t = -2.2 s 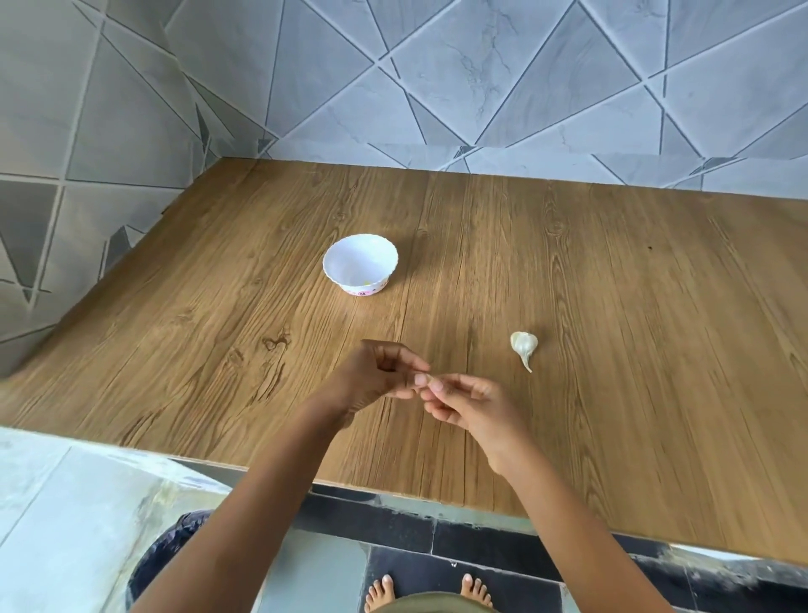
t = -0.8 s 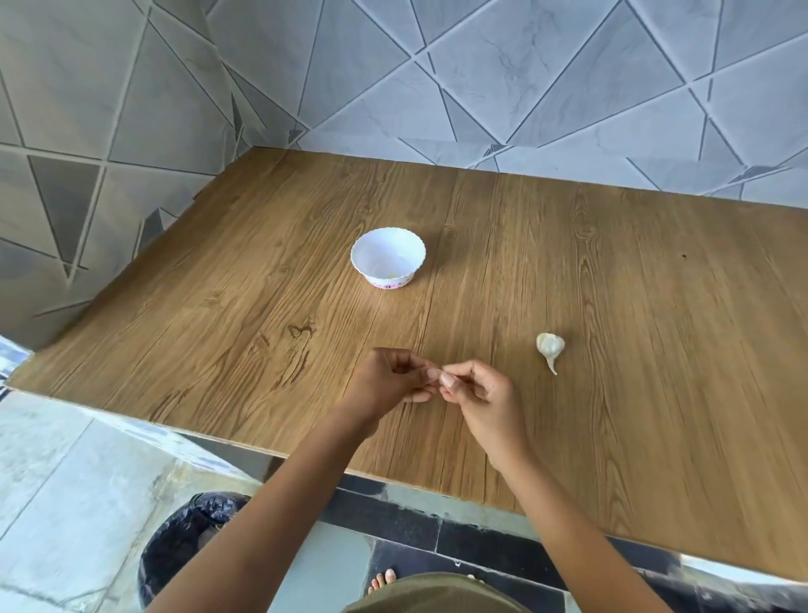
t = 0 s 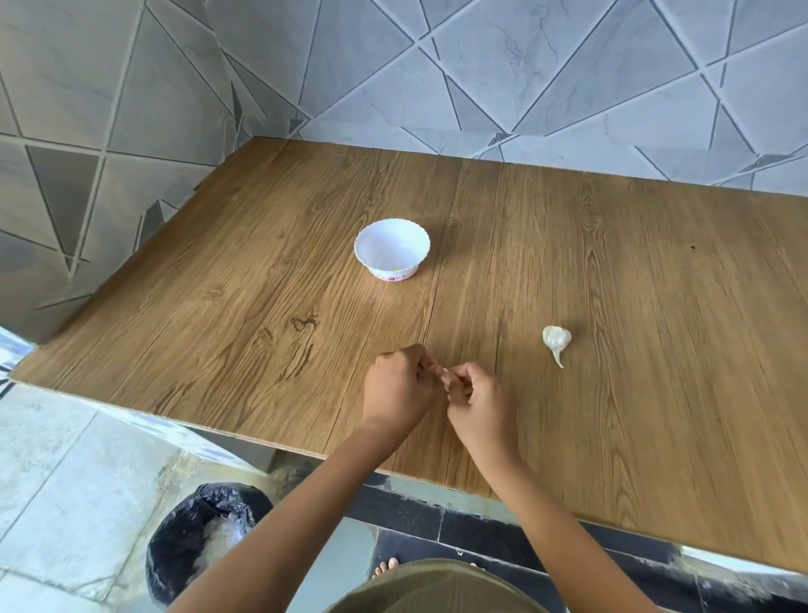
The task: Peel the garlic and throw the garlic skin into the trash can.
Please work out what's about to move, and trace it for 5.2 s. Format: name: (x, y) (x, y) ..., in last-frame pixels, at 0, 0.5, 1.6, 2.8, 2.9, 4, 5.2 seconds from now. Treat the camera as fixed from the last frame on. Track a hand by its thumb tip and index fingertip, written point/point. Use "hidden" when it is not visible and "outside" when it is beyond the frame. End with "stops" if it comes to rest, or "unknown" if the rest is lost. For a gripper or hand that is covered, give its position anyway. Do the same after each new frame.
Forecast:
small garlic clove: (441, 373) (447, 369) (446, 367) (460, 359) (460, 358) (450, 362) (449, 358)
left hand: (427, 366)/(430, 370) (433, 363)/(439, 368) (428, 357)/(429, 360) (419, 351)/(420, 360) (419, 355)/(422, 358) (444, 359)/(447, 355) (435, 353)/(448, 352)
right hand: (445, 378)/(444, 381) (448, 372)/(443, 370) (442, 372)/(444, 365) (458, 357)/(453, 348) (458, 358)/(453, 347) (453, 368)/(452, 357) (455, 363)/(456, 352)

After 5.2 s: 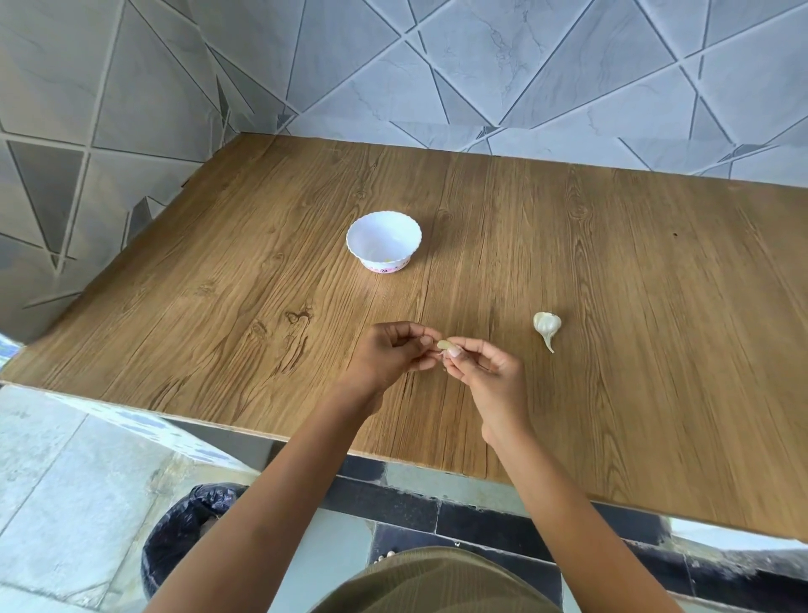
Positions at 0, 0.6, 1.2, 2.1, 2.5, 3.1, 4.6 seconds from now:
small garlic clove: (443, 345) (430, 338) (434, 335) (406, 322) (386, 326) hidden (386, 323)
papery garlic skin scraps: hidden (440, 354) (440, 354) (440, 354) (440, 354) (440, 354) (382, 354)
left hand: (429, 341)/(442, 339) (426, 347)/(430, 327) (428, 339)/(432, 322) (407, 322)/(402, 323) (377, 327)/(380, 318) (385, 337)/(393, 331) (388, 333)/(403, 333)
right hand: (449, 350)/(450, 339) (445, 353)/(445, 348) (438, 341)/(437, 334) (456, 339)/(450, 320) (478, 373)/(483, 354) (430, 370)/(434, 334) (430, 369)/(432, 360)

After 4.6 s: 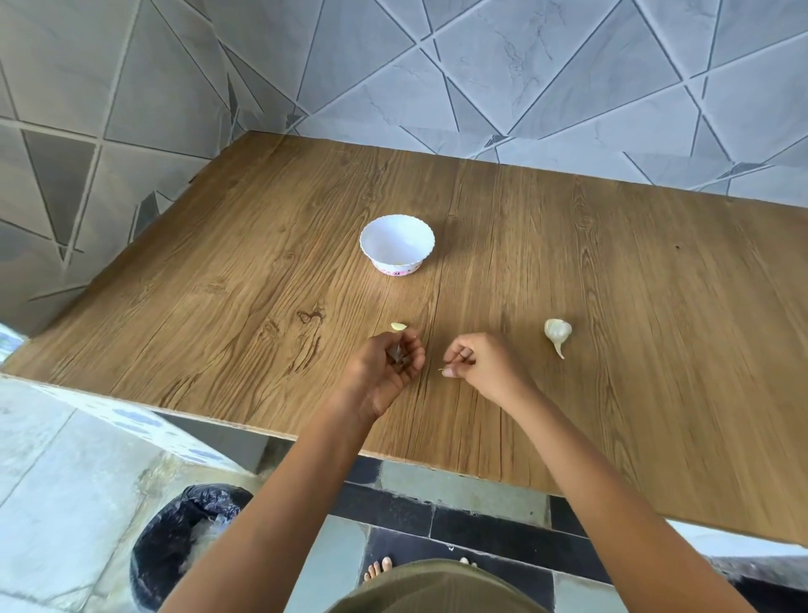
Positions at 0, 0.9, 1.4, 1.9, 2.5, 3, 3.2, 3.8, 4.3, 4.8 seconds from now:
papery garlic skin scraps: (399, 355) (428, 354) (392, 360) (388, 362) (412, 362) (176, 496) (52, 582) hidden hidden hidden
left hand: (403, 335)/(420, 335) (430, 334)/(447, 335) (397, 338)/(415, 339) (394, 341)/(412, 343) (414, 339)/(430, 341) (180, 467)/(188, 458) (67, 552)/(67, 543) (143, 566)/(143, 558) (180, 543)/(189, 532) (141, 563)/(151, 550)
right hand: (442, 371)/(444, 363) (442, 349)/(445, 345) (437, 387)/(445, 371) (450, 354)/(453, 348) (436, 345)/(429, 341) (243, 436)/(225, 424) (126, 504)/(109, 493) (168, 530)/(163, 526) (169, 548)/(167, 544) (176, 541)/(181, 533)

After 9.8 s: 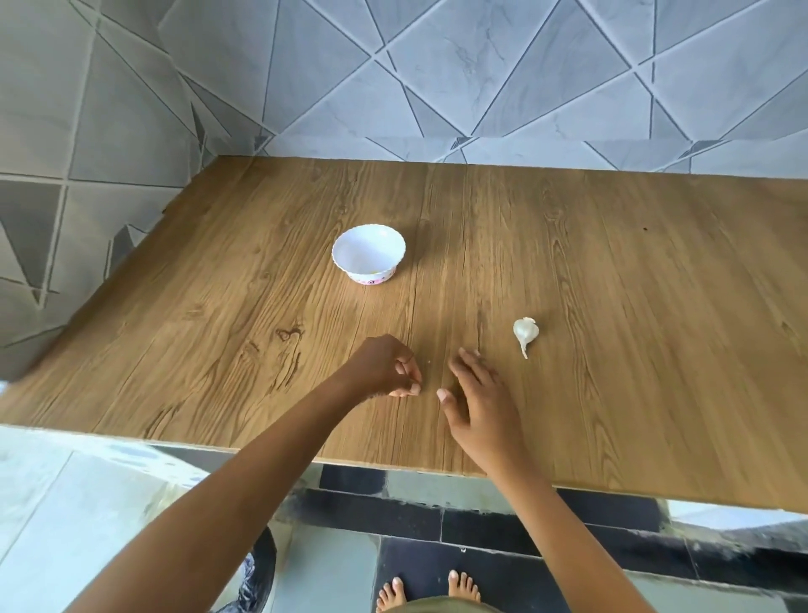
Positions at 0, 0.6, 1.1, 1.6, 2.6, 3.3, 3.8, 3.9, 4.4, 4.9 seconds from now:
left hand: (418, 389)/(419, 383) (430, 375)/(427, 378) (425, 367)/(428, 365) (422, 378)/(423, 377) (422, 367)/(424, 363) (422, 373)/(420, 366) (412, 364)/(415, 359) (415, 364)/(417, 361) (403, 364)/(411, 361) (419, 369)/(420, 369)
right hand: (441, 387)/(449, 363) (432, 373)/(432, 385) (430, 366)/(427, 373) (429, 364)/(428, 378) (429, 368)/(424, 374) (430, 365)/(429, 373) (426, 369)/(425, 367) (421, 366)/(419, 362) (425, 371)/(423, 362) (428, 371)/(425, 367)

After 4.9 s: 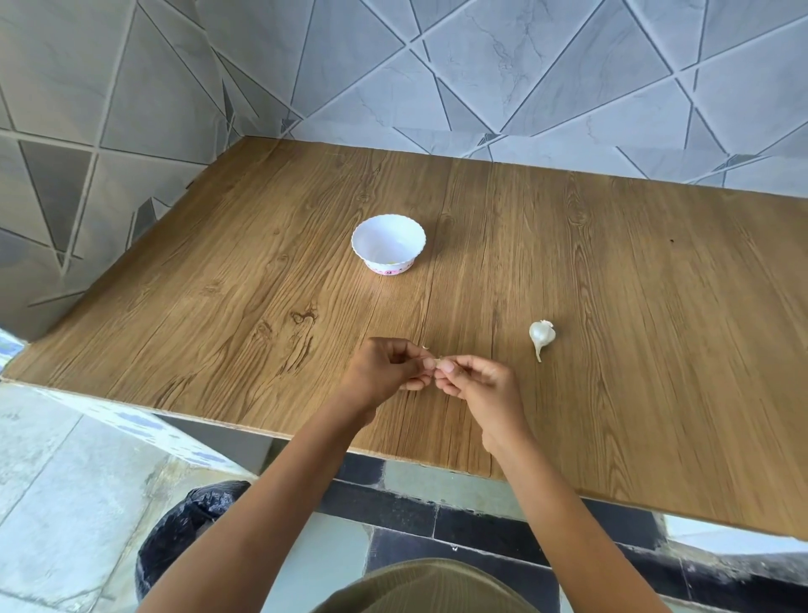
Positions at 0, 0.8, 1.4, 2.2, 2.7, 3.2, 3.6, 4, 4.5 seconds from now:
small garlic clove: (437, 363) (435, 362) (433, 362) (426, 356) (435, 351) (445, 345) (456, 341) (444, 348) (441, 344)
left hand: (430, 363)/(432, 363) (430, 358)/(428, 365) (431, 355)/(433, 362) (422, 350)/(425, 356) (427, 342)/(422, 346) (437, 349)/(431, 353) (417, 354)/(410, 363) (440, 350)/(441, 345) (435, 347)/(438, 341)
right hand: (440, 366)/(437, 361) (439, 363)/(436, 359) (433, 366)/(435, 362) (430, 361)/(431, 349) (436, 355)/(435, 352) (440, 352)/(442, 345) (454, 346)/(451, 342) (448, 351)/(446, 341) (451, 346)/(444, 343)

